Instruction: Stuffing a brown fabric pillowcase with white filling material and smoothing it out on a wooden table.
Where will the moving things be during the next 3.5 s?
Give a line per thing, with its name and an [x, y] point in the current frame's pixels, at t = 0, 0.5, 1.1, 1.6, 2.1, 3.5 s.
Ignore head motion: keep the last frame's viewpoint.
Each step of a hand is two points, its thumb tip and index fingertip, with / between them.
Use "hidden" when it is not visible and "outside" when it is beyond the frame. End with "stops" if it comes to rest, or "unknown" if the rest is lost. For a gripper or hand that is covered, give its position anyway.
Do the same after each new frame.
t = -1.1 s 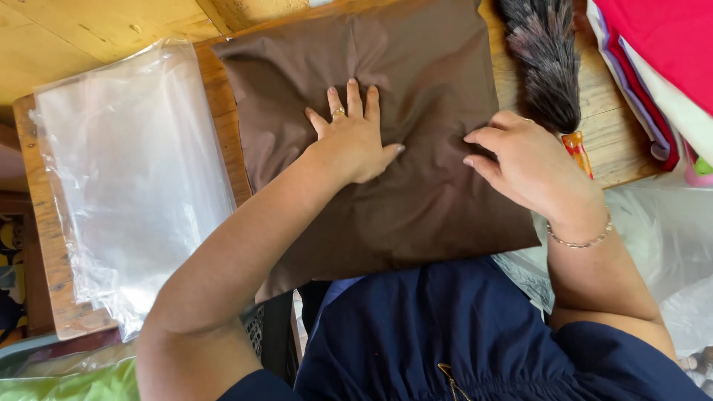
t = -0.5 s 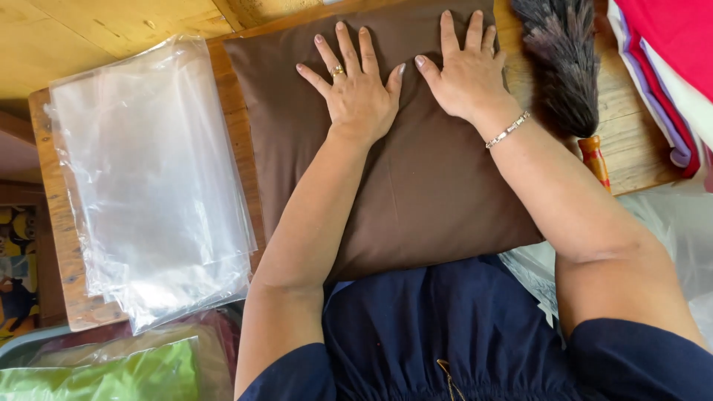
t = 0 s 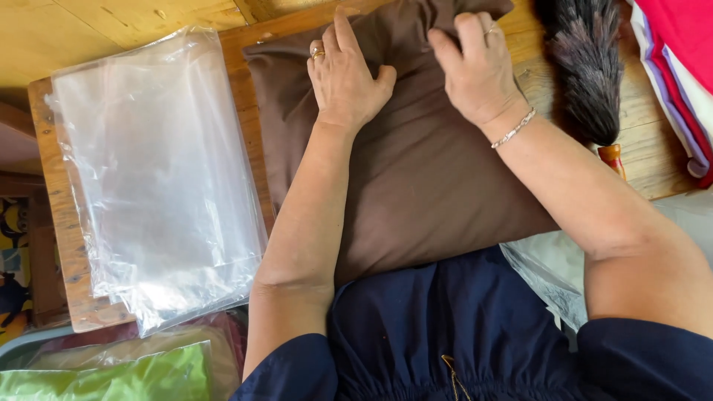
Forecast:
brown stuffed pillow: [396, 139] [400, 134] [406, 140] [399, 135] [399, 137] [435, 126]
left hand: [381, 68]/[346, 17] [393, 35]/[356, 4] [415, 65]/[393, 24] [417, 59]/[392, 6] [415, 58]/[388, 13] [382, 104]/[347, 41]
right hand: [442, 42]/[430, 35] [386, 179]/[382, 142] [399, 169]/[405, 117] [439, 159]/[446, 124] [436, 149]/[446, 113] unknown

